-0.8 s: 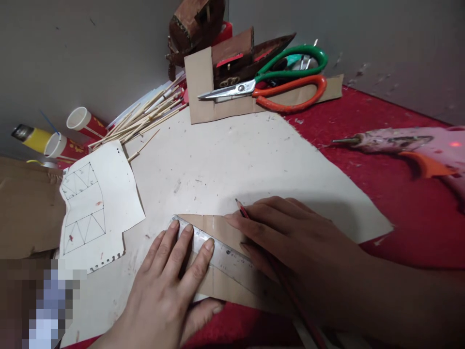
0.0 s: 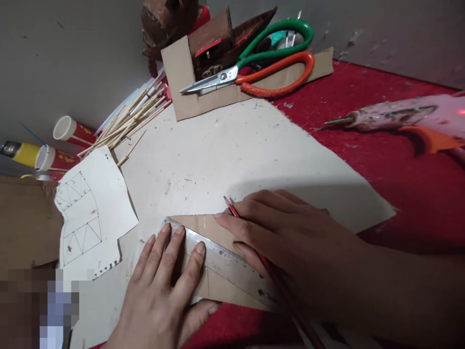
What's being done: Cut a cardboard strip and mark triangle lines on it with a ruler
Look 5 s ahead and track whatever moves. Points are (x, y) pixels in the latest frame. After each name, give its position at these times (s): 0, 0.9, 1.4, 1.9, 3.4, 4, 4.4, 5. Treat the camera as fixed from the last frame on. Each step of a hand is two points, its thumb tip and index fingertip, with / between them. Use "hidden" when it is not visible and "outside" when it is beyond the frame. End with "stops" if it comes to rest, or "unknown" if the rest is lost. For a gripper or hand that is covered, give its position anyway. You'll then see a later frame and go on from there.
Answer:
clear plastic ruler: (220, 261) (219, 260) (220, 259) (219, 260) (202, 245) (203, 244) (211, 254) (215, 257)
red and black pencil: (270, 271) (267, 270) (267, 268) (270, 268) (217, 203) (219, 200) (222, 194) (244, 206)
rectangular cardboard strip: (236, 291) (234, 292) (234, 291) (235, 292) (250, 283) stops
right hand: (239, 242)/(216, 225) (242, 242)/(221, 233) (240, 239)/(217, 230) (238, 239)/(216, 227) (176, 219)/(176, 229) (181, 219)/(185, 231) (185, 222)/(190, 233) (209, 228)/(212, 246)

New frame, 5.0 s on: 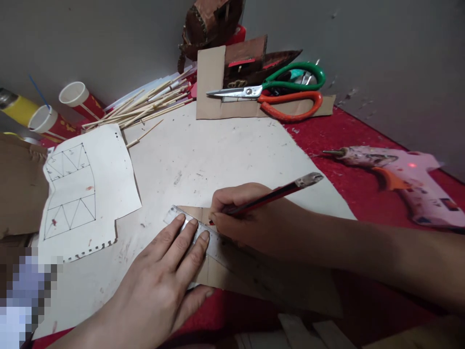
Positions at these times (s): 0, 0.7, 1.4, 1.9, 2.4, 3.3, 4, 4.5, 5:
red and black pencil: (262, 201) (282, 213) (278, 207) (247, 194) (225, 191) (224, 192) (249, 199) (269, 210) (280, 216)
right hand: (221, 218)/(226, 232) (227, 222)/(235, 239) (219, 216)/(209, 221) (195, 206)/(196, 213) (187, 205)/(188, 212) (192, 211)/(192, 216) (215, 219)/(221, 229) (227, 226)/(228, 238) (230, 228)/(231, 242)

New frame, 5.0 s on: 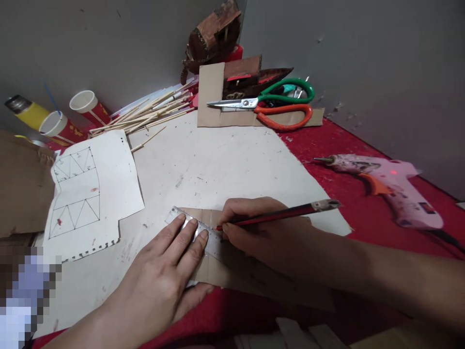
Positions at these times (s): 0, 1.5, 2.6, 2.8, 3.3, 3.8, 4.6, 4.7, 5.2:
clear plastic ruler: (215, 246) (218, 252) (199, 247) (180, 240) (150, 238) (180, 255) (173, 249) (187, 254) (246, 225)
red and black pencil: (275, 215) (274, 225) (268, 205) (265, 201) (263, 216) (267, 220) (277, 220) (285, 221) (325, 188)
rectangular cardboard strip: (254, 269) (261, 286) (241, 254) (239, 251) (220, 261) (218, 256) stops
left hand: (208, 280)/(207, 235) (189, 279)/(190, 240) (161, 263)/(173, 252) (155, 277)/(165, 275) (149, 257)/(151, 244) (190, 278)/(183, 267) (176, 269)/(173, 264) (193, 275)/(189, 271) (259, 280)/(244, 287)
right hand: (229, 227)/(230, 240) (229, 221)/(219, 215) (231, 197)/(223, 193) (232, 195)/(223, 191) (225, 210)/(221, 203) (229, 210)/(221, 203) (232, 204)/(220, 194) (231, 201)/(221, 193) (236, 187)/(246, 200)

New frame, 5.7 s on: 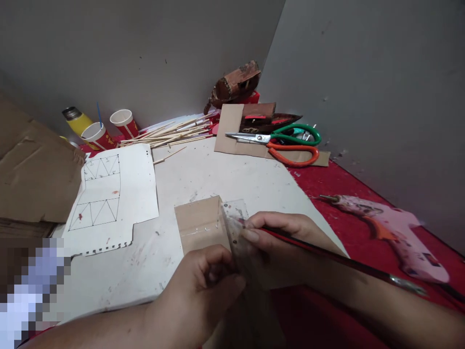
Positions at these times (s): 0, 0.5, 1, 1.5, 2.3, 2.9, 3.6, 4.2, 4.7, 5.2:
clear plastic ruler: (247, 264) (203, 265) (173, 264) (170, 251) stops
red and black pencil: (320, 251) (320, 245) (338, 231) (317, 234) (299, 234) (304, 230) (319, 229) (306, 229) stops
left hand: (255, 275)/(239, 286) (199, 246)/(188, 226) (177, 235)/(172, 221) (171, 226)/(168, 215) (171, 227)/(170, 216) (173, 227)/(172, 218) (174, 229)/(172, 221) stops
right hand: (241, 231)/(249, 247) (252, 210)/(247, 213) (261, 197)/(245, 195) (259, 196)/(244, 198) (251, 206)/(241, 197) (257, 197)/(241, 190) (256, 198)/(239, 198) (251, 203)/(236, 202) stops

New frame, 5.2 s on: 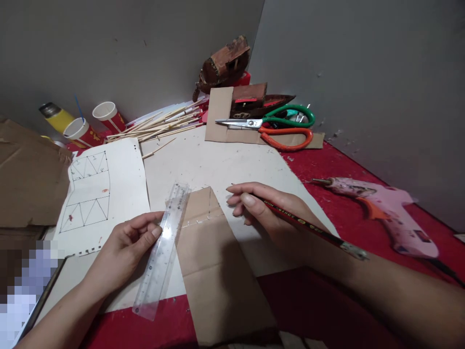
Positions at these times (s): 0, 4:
clear plastic ruler: (164, 248) (213, 246)
red and black pencil: (292, 218) (273, 247)
left hand: (162, 228)/(163, 217) (199, 251)/(201, 221)
right hand: (240, 195)/(226, 194) (231, 223)/(217, 215)

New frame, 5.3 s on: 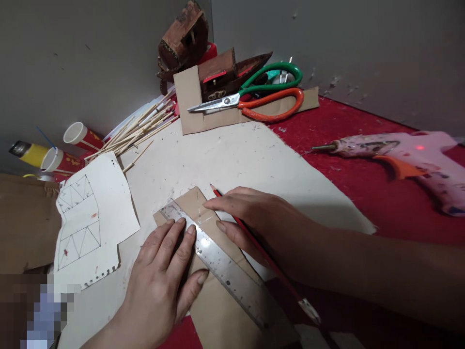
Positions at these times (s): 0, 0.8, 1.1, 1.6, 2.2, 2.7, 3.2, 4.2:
red and black pencil: (258, 248) (258, 248) (259, 247) (259, 248) (259, 248) (278, 241) (278, 241) (286, 218)
left hand: (196, 266)/(196, 231) (203, 273)/(197, 228) (204, 274)/(198, 227) (202, 276)/(196, 228) (202, 276)/(197, 228) (201, 276)/(196, 228) (204, 278)/(196, 229) (205, 277)/(196, 228)
right hand: (222, 230)/(207, 220) (218, 222)/(209, 222) (216, 222)/(209, 223) (219, 223)/(208, 222) (221, 224)/(209, 222) (222, 211)/(201, 200) (220, 211)/(201, 202) (220, 191)/(206, 179)

